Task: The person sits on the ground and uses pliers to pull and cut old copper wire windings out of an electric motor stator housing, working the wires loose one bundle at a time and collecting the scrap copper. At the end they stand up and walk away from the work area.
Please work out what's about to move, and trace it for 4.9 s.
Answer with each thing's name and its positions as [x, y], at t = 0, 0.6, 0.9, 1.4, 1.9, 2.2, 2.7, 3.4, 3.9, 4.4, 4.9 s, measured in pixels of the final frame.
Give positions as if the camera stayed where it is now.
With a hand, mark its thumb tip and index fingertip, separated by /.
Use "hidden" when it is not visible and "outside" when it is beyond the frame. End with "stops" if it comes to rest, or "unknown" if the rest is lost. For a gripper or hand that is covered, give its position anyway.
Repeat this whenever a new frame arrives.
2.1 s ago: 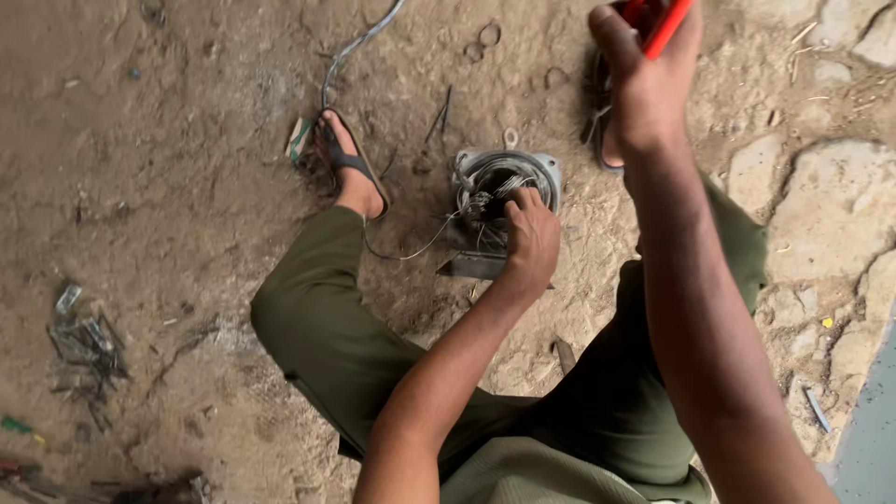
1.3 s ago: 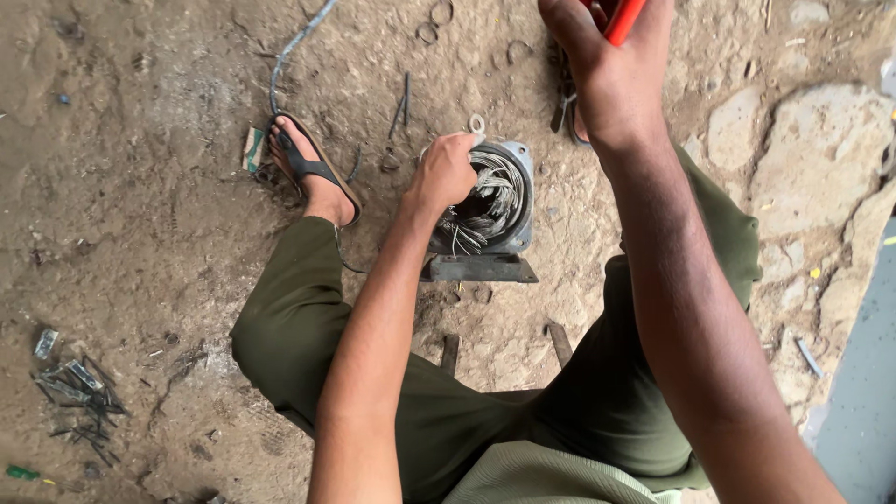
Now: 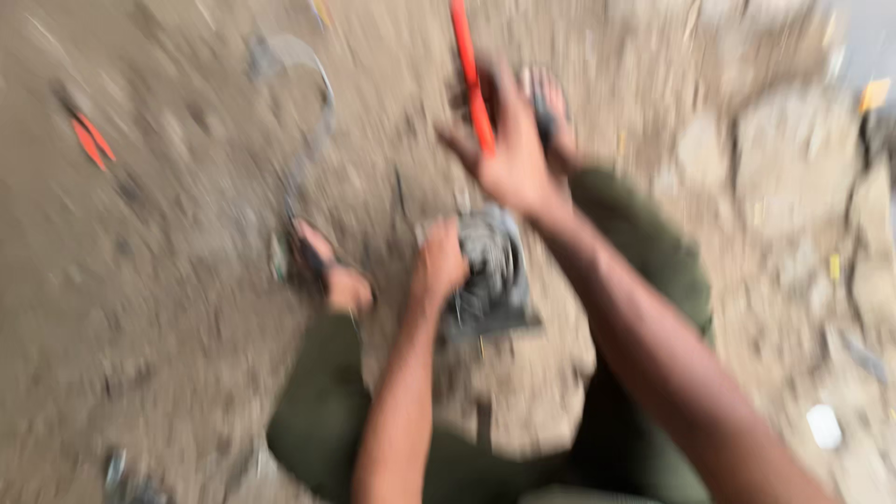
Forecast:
red-handled pliers: [477, 105] [478, 107] [481, 101] [464, 112] [461, 115] [460, 118] [509, 107] [483, 137] [494, 168] [472, 148] [447, 125]
left hand: [455, 253]/[452, 220] [464, 230]/[462, 213] [475, 230]/[462, 225] [496, 238]/[461, 234] [496, 245]/[460, 242] [502, 257]/[464, 237] [510, 223]/[483, 224] [439, 109]/[430, 98] [462, 104]/[427, 92] [479, 117]/[411, 103] [450, 119]/[443, 108]
right hand: [440, 132]/[467, 64] [440, 120]/[458, 60] [441, 118]/[462, 60] [429, 131]/[455, 72] [431, 133]/[455, 80] [425, 130]/[451, 72] [469, 124]/[487, 52] [438, 154]/[456, 104] [459, 171]/[470, 147] [434, 177]/[436, 145] [422, 179]/[423, 145]

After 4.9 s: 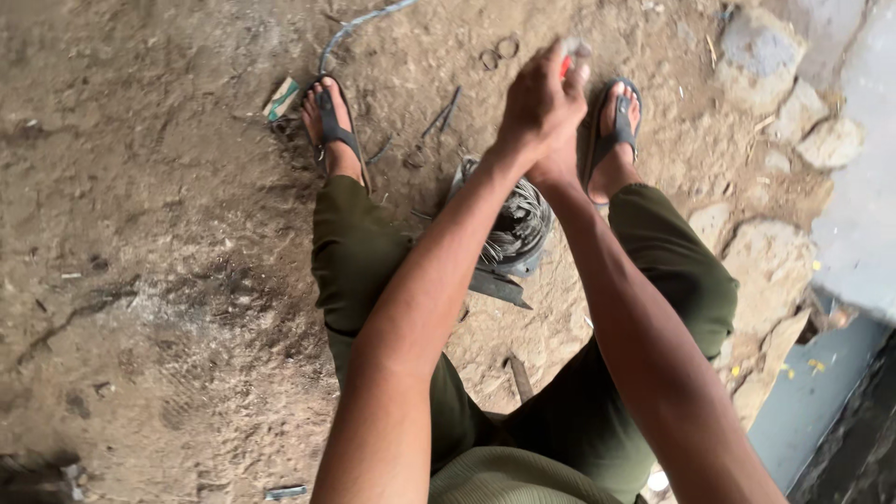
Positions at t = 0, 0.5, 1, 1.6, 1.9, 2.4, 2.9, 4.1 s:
red-handled pliers: [566, 69] [554, 63] hidden hidden hidden hidden [558, 73] [552, 134]
left hand: [584, 63]/[582, 48] [589, 52]/[567, 22] [595, 57]/[578, 54] [607, 72]/[593, 45] [605, 70]/[585, 51] [617, 77]/[600, 41] [602, 71]/[565, 31] [552, 55]/[540, 51]
right hand: [507, 105]/[526, 73] [501, 106]/[523, 74] [498, 108]/[522, 74] [507, 109]/[533, 74] [503, 108]/[531, 71] [511, 111]/[542, 74] [500, 106]/[534, 64] [543, 92]/[581, 61]

